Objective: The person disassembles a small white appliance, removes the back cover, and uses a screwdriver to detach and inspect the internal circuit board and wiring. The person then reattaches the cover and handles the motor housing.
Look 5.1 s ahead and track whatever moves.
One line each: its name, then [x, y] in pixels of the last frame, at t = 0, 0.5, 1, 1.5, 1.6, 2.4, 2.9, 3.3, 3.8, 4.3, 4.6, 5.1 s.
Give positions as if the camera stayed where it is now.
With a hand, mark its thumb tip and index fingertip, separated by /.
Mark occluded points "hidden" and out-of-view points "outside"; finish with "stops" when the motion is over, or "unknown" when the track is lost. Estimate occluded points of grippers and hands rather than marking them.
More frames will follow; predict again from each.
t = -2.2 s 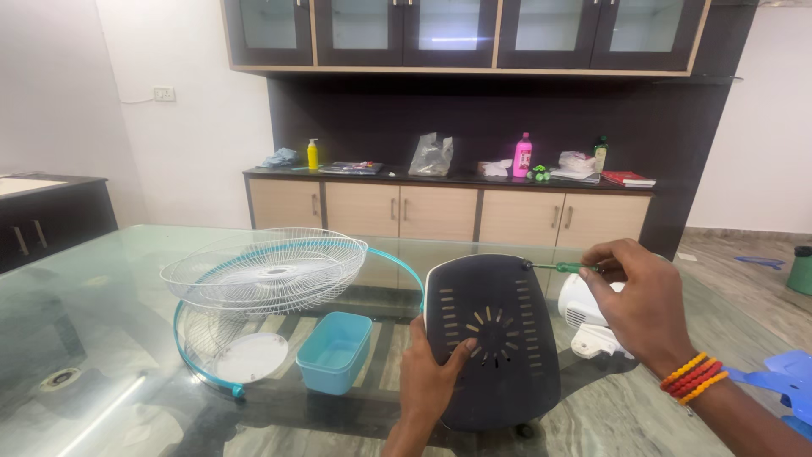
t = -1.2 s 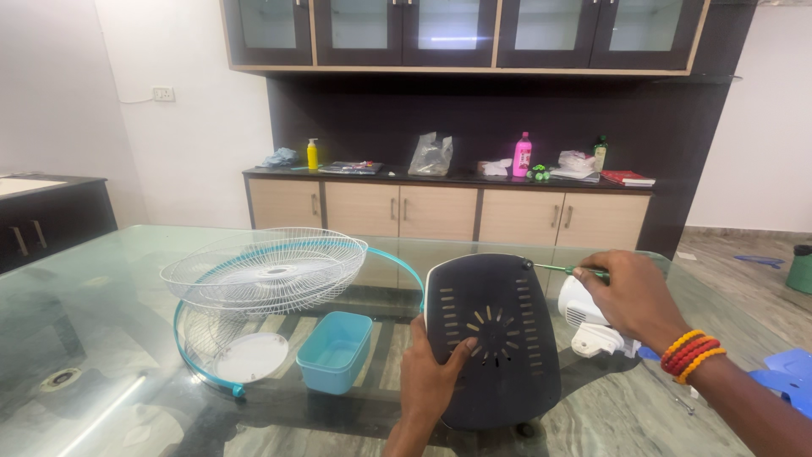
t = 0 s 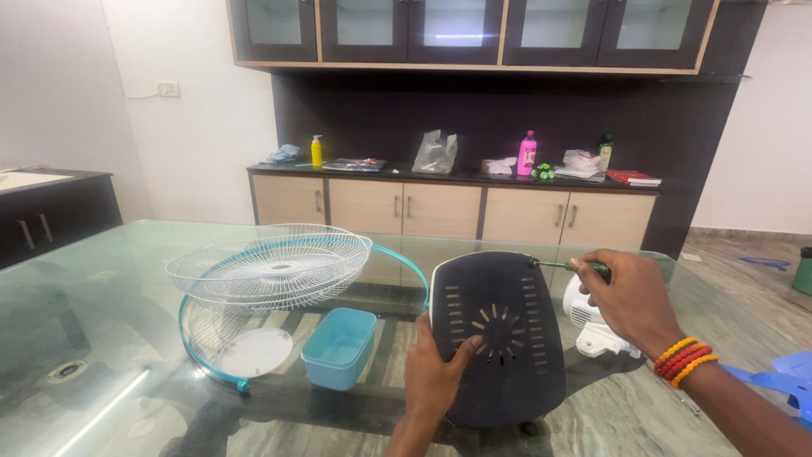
green-handled screwdriver: [575, 267] [575, 265] [575, 264] [575, 262] [576, 264] [585, 264] [569, 272] [552, 290] [570, 265] [580, 273] [569, 327] hidden
black vented base cover: [499, 336] [498, 336] [498, 336] [498, 337] [497, 337] [498, 337] [499, 337] [502, 337] [502, 337] [503, 335] [520, 324] hidden
white fan base with stand: [433, 296] [432, 296] [433, 296] [433, 297] [433, 297] [432, 296] [433, 297] [435, 300] [436, 299] [441, 290] [482, 289] [535, 319]
small screw with black rubber foot: [533, 263] [533, 263] [533, 263] [533, 263] [533, 263] [533, 263] [533, 263] [536, 264] [538, 266] [544, 265] [558, 279] hidden
left hand: [478, 337]/[440, 309] [478, 338]/[440, 311] [478, 337]/[440, 311] [478, 338]/[440, 311] [478, 338]/[440, 310] [477, 338]/[438, 311] [478, 339]/[438, 311] [479, 338]/[441, 309] [482, 341]/[448, 310] [487, 340]/[450, 309] [498, 345]/[473, 300] [522, 373]/[545, 357]
right hand: [575, 263]/[579, 267] [572, 263]/[580, 265] [570, 263]/[578, 256] [568, 270]/[569, 258] [565, 265]/[568, 261] [570, 267]/[579, 265] [560, 275]/[550, 263] [538, 281]/[537, 267] [540, 271]/[547, 268] [546, 266]/[546, 267] [577, 274]/[570, 277] [591, 345]/[577, 339]

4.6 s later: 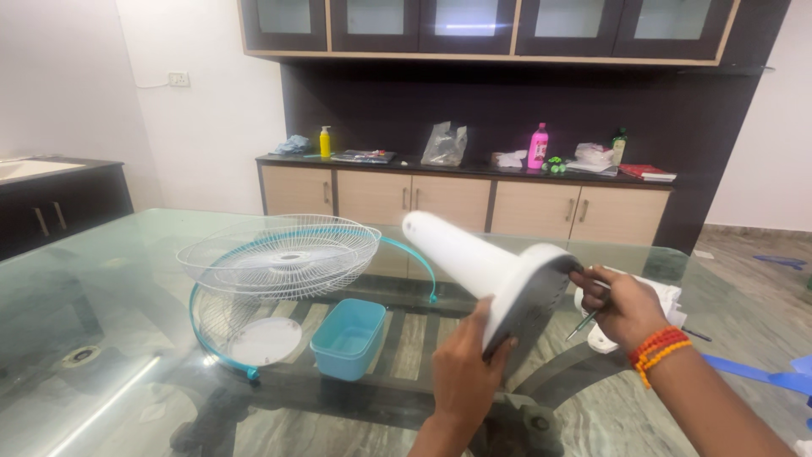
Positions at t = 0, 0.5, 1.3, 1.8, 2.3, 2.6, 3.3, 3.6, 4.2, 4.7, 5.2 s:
green-handled screwdriver: [585, 321] hidden hidden [611, 394] [640, 397] [673, 397] [708, 365] [717, 373] [733, 371] [737, 374] [718, 345]
black vented base cover: [535, 317] hidden hidden hidden [520, 296] [516, 304] [507, 323] [513, 328] stops
white fan base with stand: [497, 282] [550, 312] [561, 320] [549, 291] [453, 237] [436, 269] [439, 286] [447, 290] stops
left hand: [514, 338]/[489, 293] [537, 367]/[562, 351] [541, 376]/[563, 356] [526, 345]/[536, 318] [497, 309]/[470, 281] [487, 311]/[461, 288] [483, 327]/[457, 307] [488, 329]/[459, 305] [490, 333]/[462, 307] [492, 332]/[464, 304] [480, 323]/[462, 308]
right hand: [595, 268]/[588, 271] [606, 341]/[592, 334] [615, 356]/[599, 351] [615, 357]/[599, 355] [641, 352]/[627, 358] [652, 349]/[640, 363] [688, 382]/[705, 389] [702, 394]/[714, 396] [704, 383]/[729, 398] [717, 389]/[733, 397] [699, 353]/[695, 360]

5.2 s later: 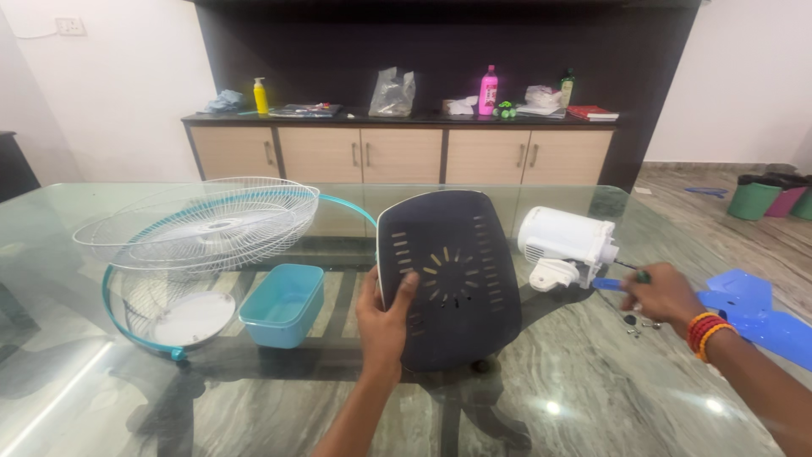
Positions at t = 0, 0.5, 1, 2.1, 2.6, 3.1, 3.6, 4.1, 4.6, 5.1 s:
green-handled screwdriver: [639, 274] [536, 276] [535, 287] [539, 292] [511, 300] [518, 286] [516, 304] [513, 314] [494, 310] [503, 314]
white fan base with stand: [379, 248] [385, 245] [381, 245] [383, 252] [394, 252] [389, 251] [391, 248] [391, 249] [395, 253] [412, 268]
left hand: [412, 278]/[396, 264] [378, 273]/[398, 269] [429, 286]/[403, 271] [445, 296]/[409, 279] [422, 279]/[418, 280] [385, 274]/[418, 276] [391, 278]/[424, 281] [390, 279]/[425, 279] [399, 280]/[438, 288] [388, 275]/[431, 280]
right hand: [624, 283]/[620, 290] [512, 273]/[505, 268] [509, 271]/[501, 273] [493, 300]/[520, 296] [510, 243]/[505, 273] [506, 289]/[500, 275] [502, 306]/[497, 295] [503, 318]/[503, 303] [488, 312]/[505, 321] [487, 314]/[501, 338]

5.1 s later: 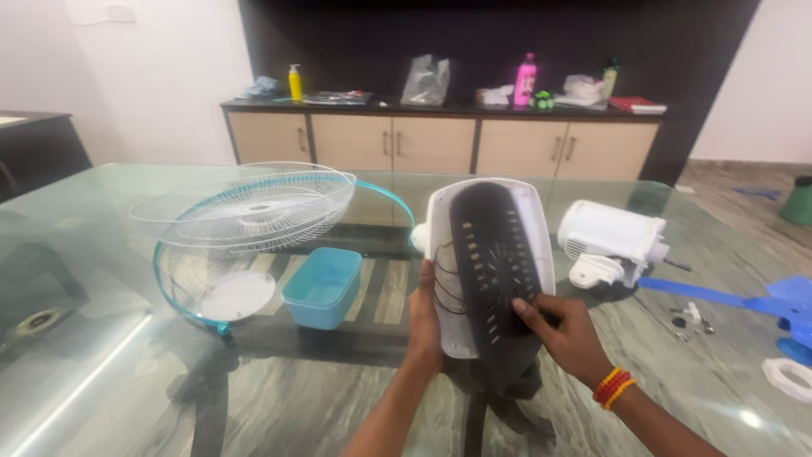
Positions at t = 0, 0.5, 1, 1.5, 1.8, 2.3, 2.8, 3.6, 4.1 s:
green-handled screwdriver: [538, 312] [534, 316] [529, 301] [604, 291] [617, 289] [672, 294] [730, 312] [702, 341] [705, 340]
black vented base cover: [497, 279] [493, 287] [487, 274] [490, 264] [491, 259] [570, 218] [664, 223] [688, 261] [689, 262]
white fan base with stand: [447, 260] [478, 273] stops
left hand: [423, 266]/[464, 274] [463, 276]/[445, 273] [449, 262]/[447, 274] [424, 250]/[433, 257] [423, 251]/[434, 254] [420, 251]/[408, 255] [421, 260]/[405, 251] stops
right hand: [522, 311]/[534, 337] [522, 317]/[536, 336] [535, 316]/[552, 324] [580, 289]/[586, 316] [579, 297]/[589, 309] [642, 274]/[647, 285] [713, 278]/[709, 298] [727, 306]/[706, 306] [726, 297]/[702, 307]

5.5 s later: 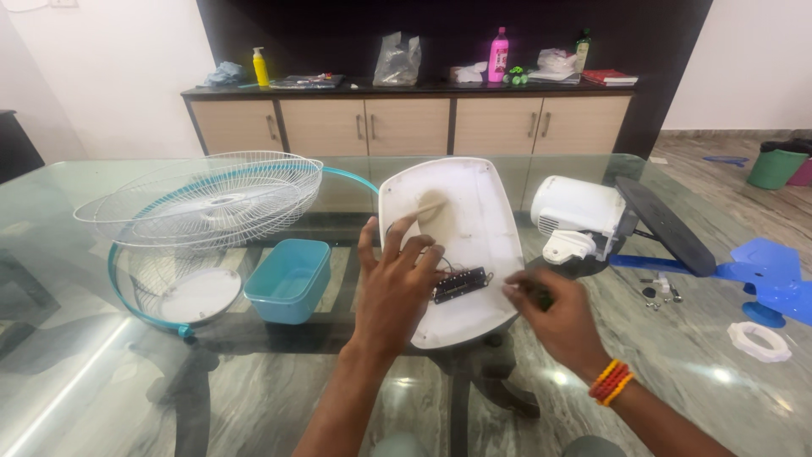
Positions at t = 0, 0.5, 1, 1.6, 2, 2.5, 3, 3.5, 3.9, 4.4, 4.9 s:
green-handled screwdriver: [538, 294] [470, 258] [472, 254] [472, 263] [470, 262] [484, 284] [481, 322] [484, 321] stops
left hand: [445, 274]/[440, 254] [447, 270]/[442, 252] [429, 284]/[430, 296] [427, 281]/[428, 292] [412, 289]/[426, 291] [412, 288]/[432, 280] [418, 302]/[423, 287] [421, 301]/[427, 290] [422, 302]/[430, 292] [424, 303]/[435, 293] [427, 301]/[438, 291]
right hand: [506, 293]/[508, 286] [451, 271]/[450, 264] [455, 268]/[453, 263] [456, 276]/[453, 268] [456, 273]/[455, 260] [491, 294]/[489, 290] [471, 326]/[474, 321] [471, 322]/[475, 321] [472, 321]/[473, 317] stops

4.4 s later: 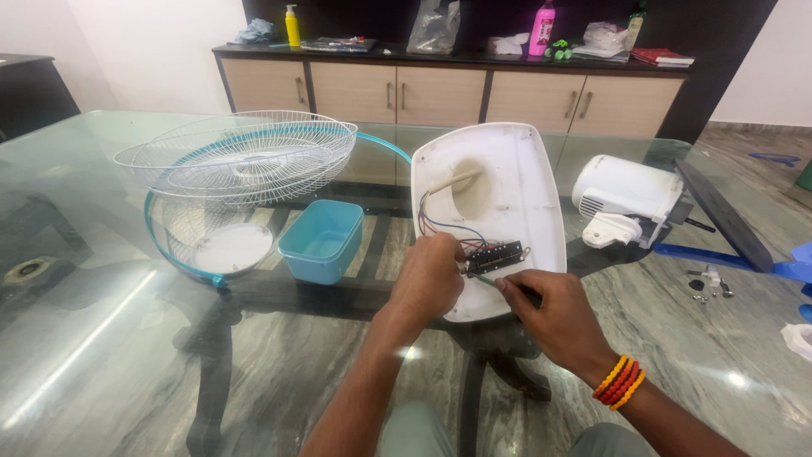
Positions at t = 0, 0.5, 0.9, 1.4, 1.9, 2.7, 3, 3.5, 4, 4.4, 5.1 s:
green-handled screwdriver: [507, 287] [512, 287] [510, 285] [509, 282] [487, 271] [503, 275] [497, 277] [511, 276] [509, 282] [509, 280] [498, 283]
right hand: [501, 286]/[500, 288] [498, 283]/[501, 283] [498, 282]/[501, 279] [498, 281]/[498, 279] [485, 272]/[495, 283] [494, 273]/[512, 291] [493, 283]/[499, 276] [501, 281]/[507, 277] [495, 282]/[503, 288] [499, 278]/[509, 293] [488, 285]/[500, 289]

